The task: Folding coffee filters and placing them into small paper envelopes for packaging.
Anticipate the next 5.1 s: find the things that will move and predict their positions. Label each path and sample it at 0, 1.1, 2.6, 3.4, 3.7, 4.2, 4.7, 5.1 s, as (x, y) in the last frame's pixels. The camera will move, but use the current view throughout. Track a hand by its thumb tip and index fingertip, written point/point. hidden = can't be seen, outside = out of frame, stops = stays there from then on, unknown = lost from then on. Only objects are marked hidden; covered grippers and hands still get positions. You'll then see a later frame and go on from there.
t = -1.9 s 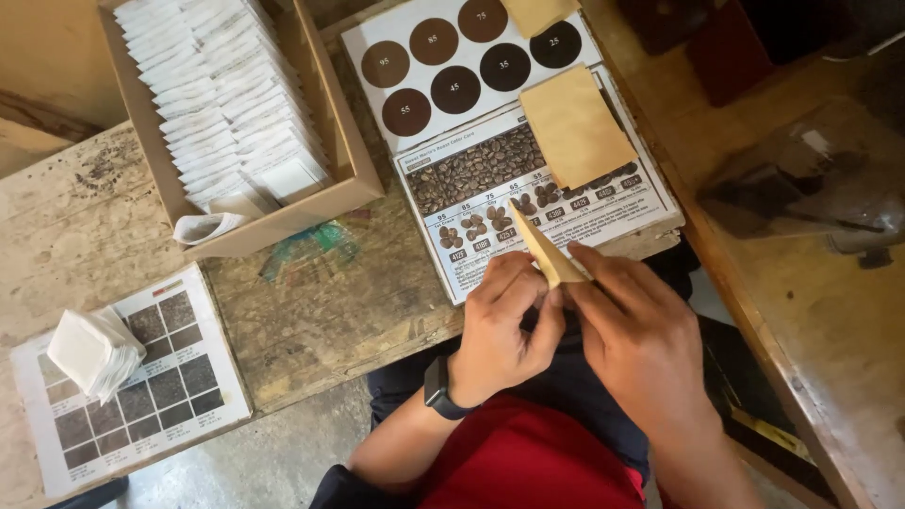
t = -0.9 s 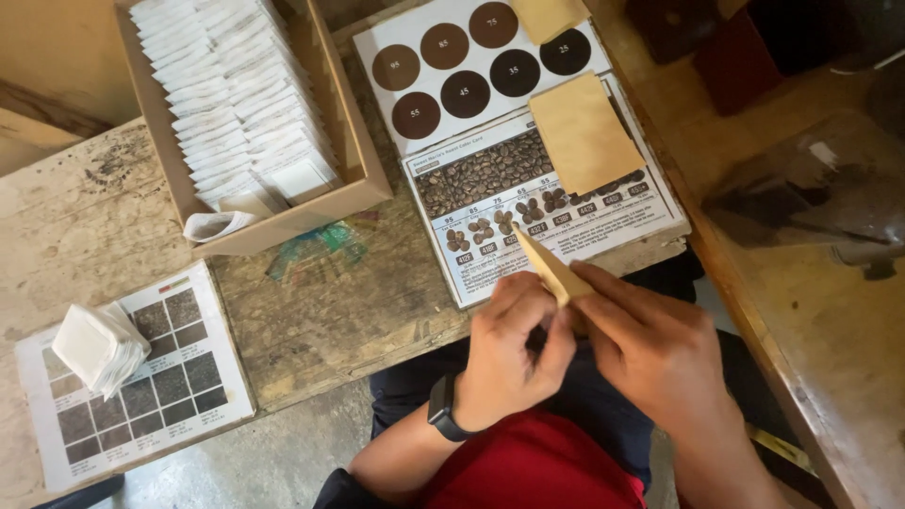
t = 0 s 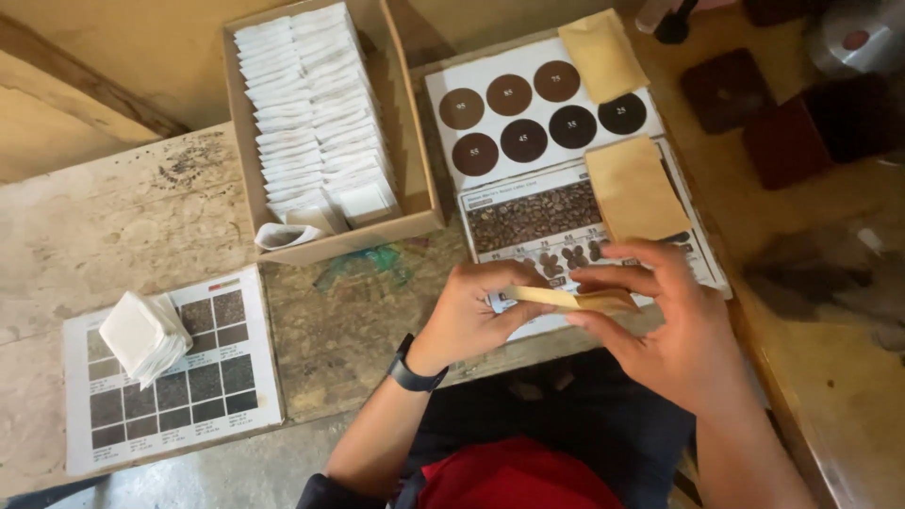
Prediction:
brown paper envelope: (568, 298) (602, 50) stops
brown paper envelope: (636, 189) (636, 189) (626, 193) (613, 232) (569, 245) (555, 241) (531, 231) (517, 219)
left hand: (551, 306)/(548, 295) (518, 260)/(525, 262) (523, 268)/(534, 269) (548, 287)/(540, 244) (514, 270)/(522, 254) (529, 276)/(532, 269) (500, 265)/(501, 256) (485, 253)/(486, 243)
right hand: (570, 325)/(606, 256) (636, 38)/(605, 36) (627, 264)/(628, 211) (670, 214)/(674, 246) (624, 231)/(619, 247) (413, 405)/(436, 349) (381, 383)/(406, 350) (365, 379)/(395, 345)

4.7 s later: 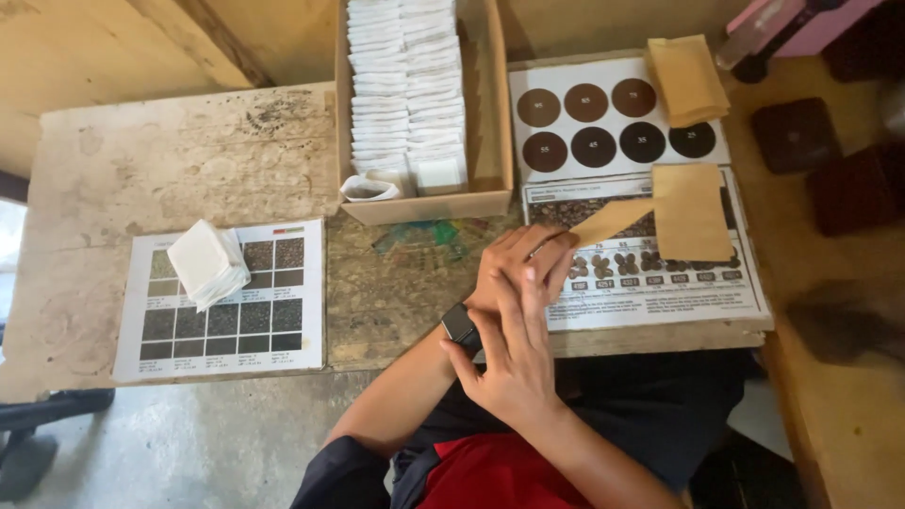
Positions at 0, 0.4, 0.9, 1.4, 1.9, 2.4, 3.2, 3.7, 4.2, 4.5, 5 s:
brown paper envelope: (608, 222) (589, 208) (593, 216) (591, 216) (580, 218) (575, 213) (569, 234) (568, 236) (564, 222) (560, 211) (564, 199)
white drip coffee filter: (373, 188) (373, 188) (371, 187) (381, 183) (518, 167) (657, 271) (652, 279) (649, 281) (649, 275) (656, 263) (643, 264)
left hand: (573, 249)/(577, 240) (560, 235)/(561, 227) (557, 240)/(557, 238) (557, 244)/(555, 254) (562, 235)/(568, 226) (545, 226)/(547, 223) (556, 273)/(554, 282) (556, 280)/(553, 281) (557, 266)/(553, 270) (556, 252)/(567, 250) (571, 244)/(568, 256)
right hand: (444, 336)/(471, 312) (430, 330)/(462, 305) (393, 203)/(384, 182) (390, 174)/(390, 183) (553, 158)/(559, 148) (695, 275)/(690, 275) (679, 292)/(681, 288) (671, 291)/(675, 289) (674, 283)/(679, 279) (681, 270)/(679, 254) (642, 262)/(657, 258)

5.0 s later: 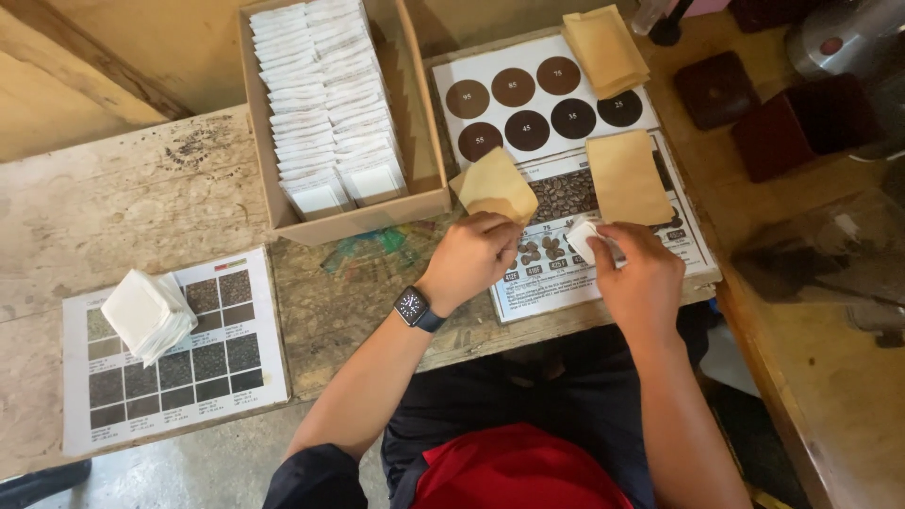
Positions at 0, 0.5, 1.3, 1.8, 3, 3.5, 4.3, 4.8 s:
brown paper envelope: (495, 189) (491, 174) (505, 183) (514, 187) (500, 197) (502, 199) stops
white drip coffee filter: (587, 240) (585, 257) (549, 254) (551, 256) (558, 240) (565, 240) (584, 266) (588, 268)
left hand: (513, 233)/(512, 245) (515, 219)/(513, 222) (507, 227)/(516, 222) (503, 224)/(516, 222) (523, 228)/(531, 221) (526, 233)/(531, 230) (562, 253)/(563, 251) (544, 236)/(543, 235)
right hand: (585, 239)/(598, 232) (597, 249)/(586, 253) (557, 256)/(560, 248) (557, 258)/(559, 250) (558, 241)/(568, 224) (538, 231)/(554, 222) (583, 243)/(578, 246) (598, 243)/(590, 249)

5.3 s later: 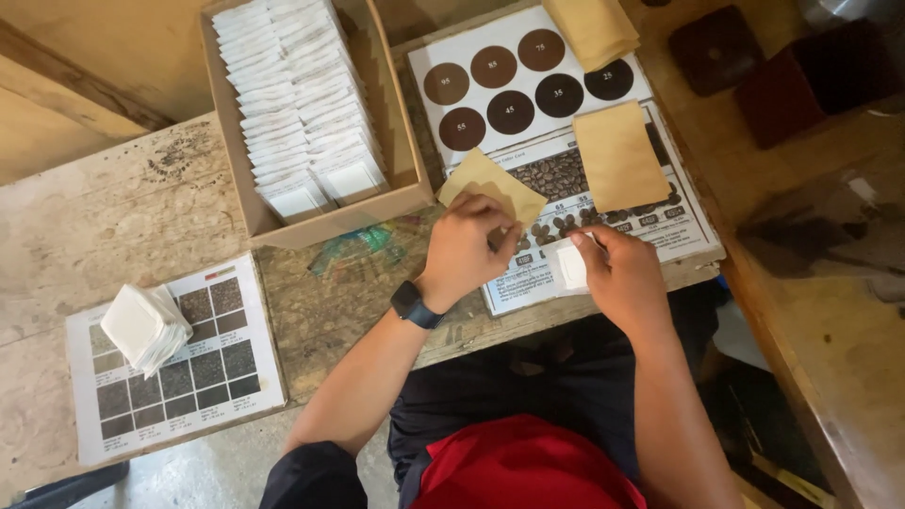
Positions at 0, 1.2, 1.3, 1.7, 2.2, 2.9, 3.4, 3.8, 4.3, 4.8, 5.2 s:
brown paper envelope: (489, 191) (500, 188) (501, 190) (492, 197) (491, 204) (489, 229) (479, 223) stops
white drip coffee filter: (574, 264) (562, 245) (561, 245) (563, 234) (564, 226) (521, 281) (513, 282) (519, 286) (522, 281) (523, 283) (535, 280)
left hand: (521, 226)/(513, 228) (518, 229)/(519, 232) (518, 233)/(517, 234) (520, 234)/(517, 237) (526, 240)/(522, 239) (476, 190)/(536, 203) (488, 218)/(531, 198) (501, 230)/(535, 199) (498, 230)/(526, 196) (499, 232)/(528, 196) (517, 240)/(534, 195)
right hand: (577, 238)/(572, 242) (565, 228)/(561, 215) (560, 229)/(559, 216) (559, 220)/(561, 208) (535, 230)/(553, 219) (528, 267)/(509, 257) (514, 281)/(498, 271) (520, 272)/(507, 267) (528, 259)/(521, 255) (523, 258)/(516, 256) (532, 255)/(527, 252)

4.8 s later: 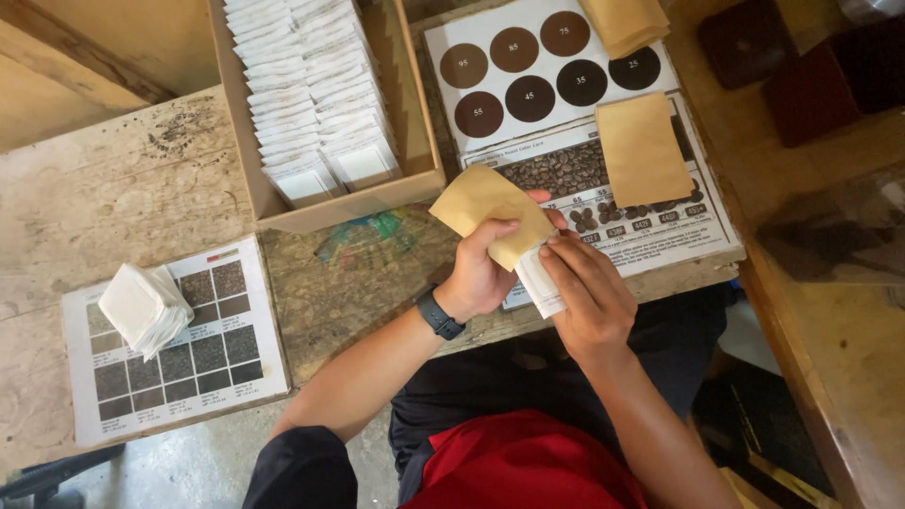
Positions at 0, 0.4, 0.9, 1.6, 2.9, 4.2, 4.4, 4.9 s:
brown paper envelope: (492, 215) (495, 214) (497, 215) (501, 217) (533, 183) stops
white drip coffee filter: (543, 280) (556, 277) (563, 278) (560, 273) (638, 243) (571, 239) (561, 223) (556, 224)
left hand: (517, 225)/(548, 188) (537, 234)/(555, 187) (542, 235)/(554, 190) (549, 234)/(565, 204) (563, 263)/(548, 227) (572, 258)/(566, 240) (572, 251)/(566, 227) (569, 261)/(561, 232)
right hand: (544, 254)/(537, 251) (554, 250)/(549, 247) (561, 248)/(554, 245) (552, 249)/(556, 240) (617, 263)/(636, 234) (586, 254)/(588, 254) (591, 246)/(605, 233) (576, 254)/(596, 229)

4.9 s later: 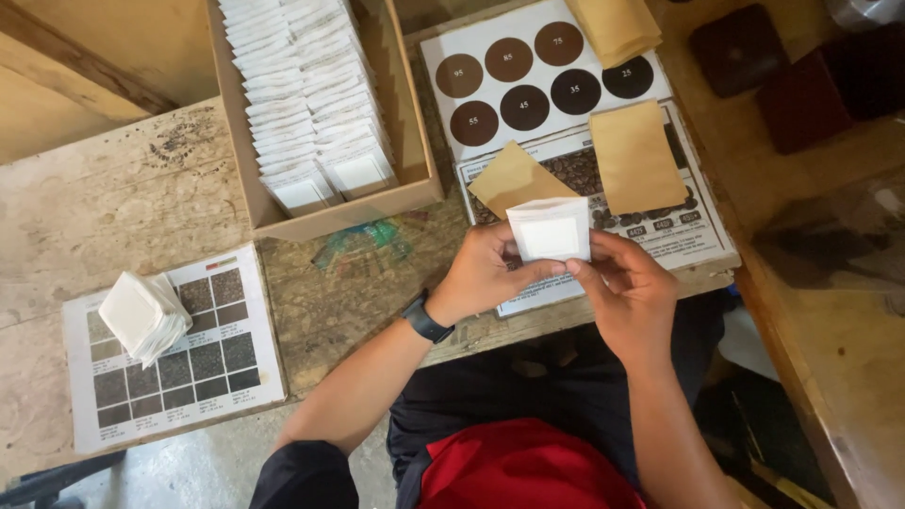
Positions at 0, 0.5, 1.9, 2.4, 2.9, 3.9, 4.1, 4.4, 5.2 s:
white drip coffee filter: (550, 232) (558, 241) (563, 279) (571, 269) (569, 271) (582, 275) (588, 278) (618, 274) (615, 274)
left hand: (564, 269)/(555, 240) (561, 268)/(553, 251) (557, 268)/(567, 267) (561, 272)/(566, 260) (568, 280)/(553, 274) (571, 292)/(565, 280) (579, 304)/(572, 277) (559, 243)/(543, 219) (550, 244)/(544, 241)
right hand: (570, 262)/(590, 237) (572, 261)/(581, 246) (570, 272)/(565, 267) (574, 271)/(577, 266) (571, 282)/(581, 275) (591, 269)/(575, 258) (602, 272)/(595, 267) (639, 268)/(628, 260) (636, 268)/(623, 259)

